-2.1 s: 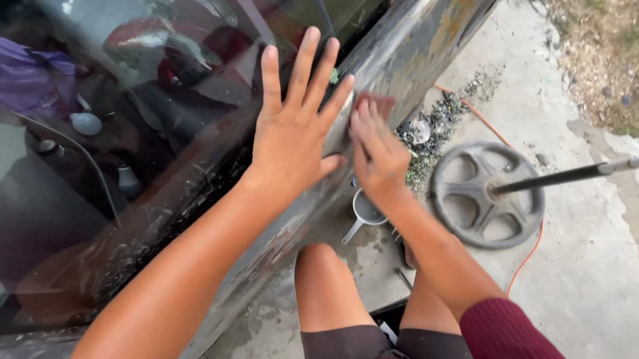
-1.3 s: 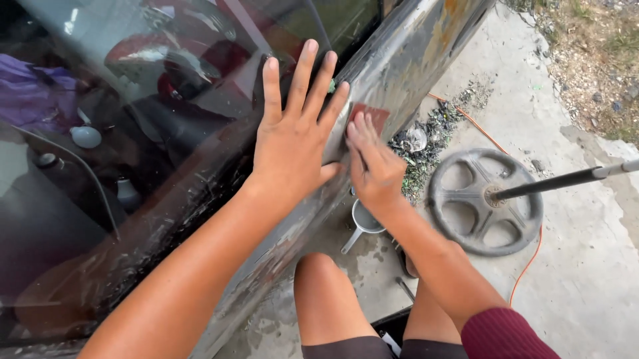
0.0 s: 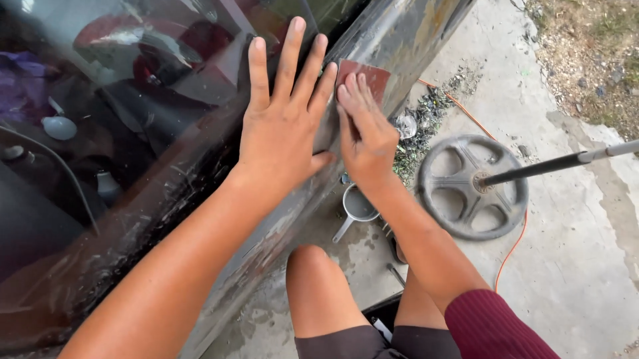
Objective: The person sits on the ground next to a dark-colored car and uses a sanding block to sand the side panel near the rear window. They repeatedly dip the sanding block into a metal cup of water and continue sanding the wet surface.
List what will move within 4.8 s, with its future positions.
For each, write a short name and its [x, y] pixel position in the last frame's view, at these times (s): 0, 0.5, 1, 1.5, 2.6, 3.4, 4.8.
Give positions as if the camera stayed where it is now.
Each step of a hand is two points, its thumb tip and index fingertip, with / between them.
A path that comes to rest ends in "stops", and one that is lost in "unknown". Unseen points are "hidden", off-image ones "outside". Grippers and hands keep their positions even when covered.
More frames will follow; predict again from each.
reddish-brown sandpaper piece: [361, 83] [359, 98] [354, 108] [364, 77] [352, 105] [353, 114] [355, 115]
left hand: [334, 156]/[340, 61] [331, 162]/[340, 62] [332, 161]/[338, 58] [331, 161]/[338, 54] [331, 165]/[335, 61] [334, 164]/[335, 63] [323, 145]/[333, 66]
right hand: [344, 108]/[342, 89] [346, 123]/[337, 104] [339, 134]/[335, 118] [349, 102]/[345, 82] [342, 130]/[334, 110] [347, 151]/[335, 119] [348, 151]/[337, 118]

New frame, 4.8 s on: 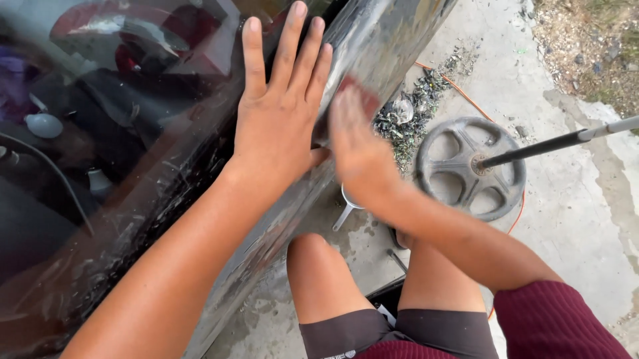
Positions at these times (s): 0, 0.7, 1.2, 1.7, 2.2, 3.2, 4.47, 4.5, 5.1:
reddish-brown sandpaper piece: [356, 98] [365, 64] [387, 184] [389, 207] [395, 215] [359, 84] [368, 60] [372, 56] [371, 55]
left hand: [323, 132]/[333, 45] [332, 157]/[332, 48] [351, 160]/[362, 83] [356, 162]/[357, 89] [341, 142]/[341, 60] [322, 148]/[332, 43] [324, 146]/[331, 32] [327, 148]/[331, 32] [329, 148]/[329, 32]
right hand: [350, 137]/[337, 102] [353, 95]/[345, 56] [403, 176]/[402, 164] [401, 195]/[393, 194] [409, 200]/[399, 199] [354, 111]/[345, 85] [353, 94]/[345, 74] [359, 78]/[353, 59] [356, 77]/[351, 54]

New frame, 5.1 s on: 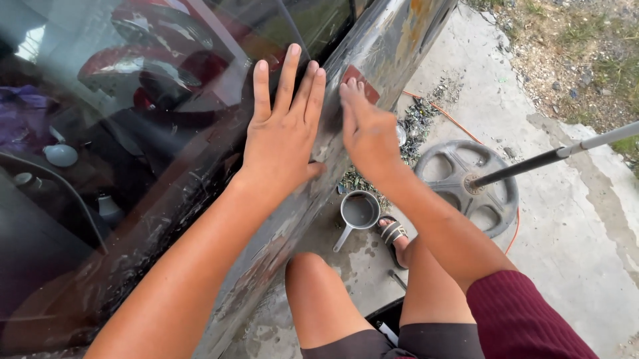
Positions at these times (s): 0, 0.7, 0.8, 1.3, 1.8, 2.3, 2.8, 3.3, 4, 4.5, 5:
reddish-brown sandpaper piece: [358, 87] [342, 124] [354, 101] [341, 124] [352, 102] [360, 98] [344, 127] [358, 98] [342, 130] [363, 86] [358, 99]
left hand: [325, 167]/[322, 70] [318, 150]/[323, 69] [325, 168]/[322, 72] [322, 153]/[323, 71] [326, 167]/[322, 74] [326, 168]/[324, 73] [327, 158]/[324, 74] [324, 167]/[324, 73] [324, 158]/[322, 74] [325, 169]/[323, 73] [326, 168]/[324, 74]
right hand: [347, 105]/[341, 87] [338, 149]/[327, 126] [349, 121]/[341, 98] [338, 150]/[325, 129] [345, 126]/[338, 99] [354, 117]/[346, 95] [344, 153]/[331, 131] [352, 121]/[348, 94] [341, 158]/[327, 135] [359, 113]/[352, 82] [355, 125]/[347, 94]

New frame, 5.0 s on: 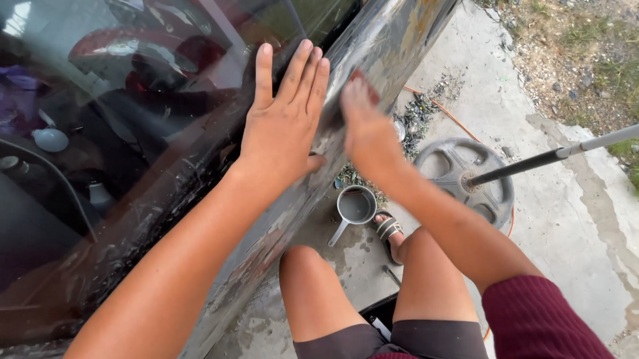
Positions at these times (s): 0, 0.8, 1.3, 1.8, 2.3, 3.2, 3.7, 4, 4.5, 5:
reddish-brown sandpaper piece: [360, 90] [347, 118] [372, 75] [357, 96] [350, 109] [348, 111] [345, 137] [364, 193] [352, 199] [352, 203]
left hand: [325, 160]/[327, 61] [327, 145]/[327, 60] [325, 161]/[326, 62] [323, 160]/[325, 63] [322, 156]/[325, 62] [322, 159]/[325, 62] [322, 164]/[339, 81] [329, 175]/[349, 111] [332, 148]/[340, 76] [342, 168]/[352, 104]
right hand: [357, 117]/[349, 84] [344, 153]/[331, 123] [365, 108]/[363, 70] [358, 125]/[345, 94] [347, 145]/[335, 111] [348, 146]/[334, 111] [360, 160]/[345, 148] [377, 183]/[375, 178] [365, 186]/[363, 184] [362, 191]/[361, 191]

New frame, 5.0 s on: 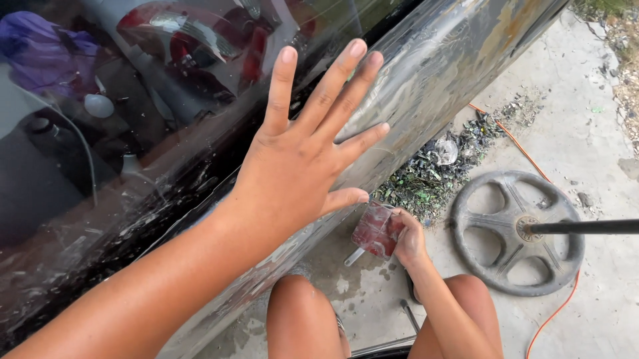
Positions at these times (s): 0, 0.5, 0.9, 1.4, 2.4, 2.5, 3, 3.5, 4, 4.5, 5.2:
reddish-brown sandpaper piece: [378, 230] [379, 229] [378, 228] [377, 228] [401, 189] [371, 179] [347, 172] [354, 167] [335, 170] [350, 125] [374, 57]
left hand: [367, 203]/[395, 123] [364, 190]/[389, 89] [363, 204]/[395, 117] [366, 192]/[389, 104] [362, 140]/[371, 75] [348, 116]/[367, 55] [333, 87]/[359, 26] [348, 89]/[364, 25] [346, 48]/outside [350, 78]/outside [369, 98]/[369, 6]
right hand: [393, 218]/[391, 219] [395, 217]/[393, 218] [394, 216]/[393, 217] [391, 216]/[390, 216] [415, 153]/[423, 150] [389, 136]/[392, 152] [376, 126]/[375, 137] [379, 91]/[381, 106] [359, 62]/[356, 104] [415, 20]/[403, 81] outside/[425, 30]

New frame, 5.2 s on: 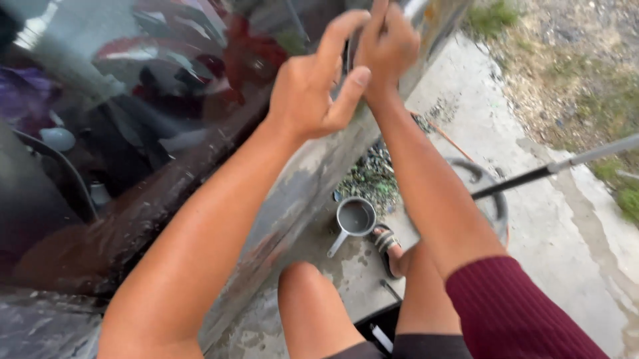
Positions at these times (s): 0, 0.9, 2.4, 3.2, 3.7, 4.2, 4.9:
reddish-brown sandpaper piece: [349, 55] [352, 49] hidden [350, 43] [406, 119] [404, 226] [384, 221]
left hand: [364, 69]/[358, 18] [362, 67]/[353, 12] [358, 59]/[357, 6] [359, 61]/[357, 8] [357, 70]/[369, 41] [365, 147]/[363, 104] [360, 144]/[365, 99]
right hand: [382, 0]/[379, 36] [381, 16]/[381, 42] [352, 49]/[352, 66] [378, 3]/[378, 43] [445, 78]/[426, 91] [404, 196]/[393, 206] [382, 188]/[372, 204]

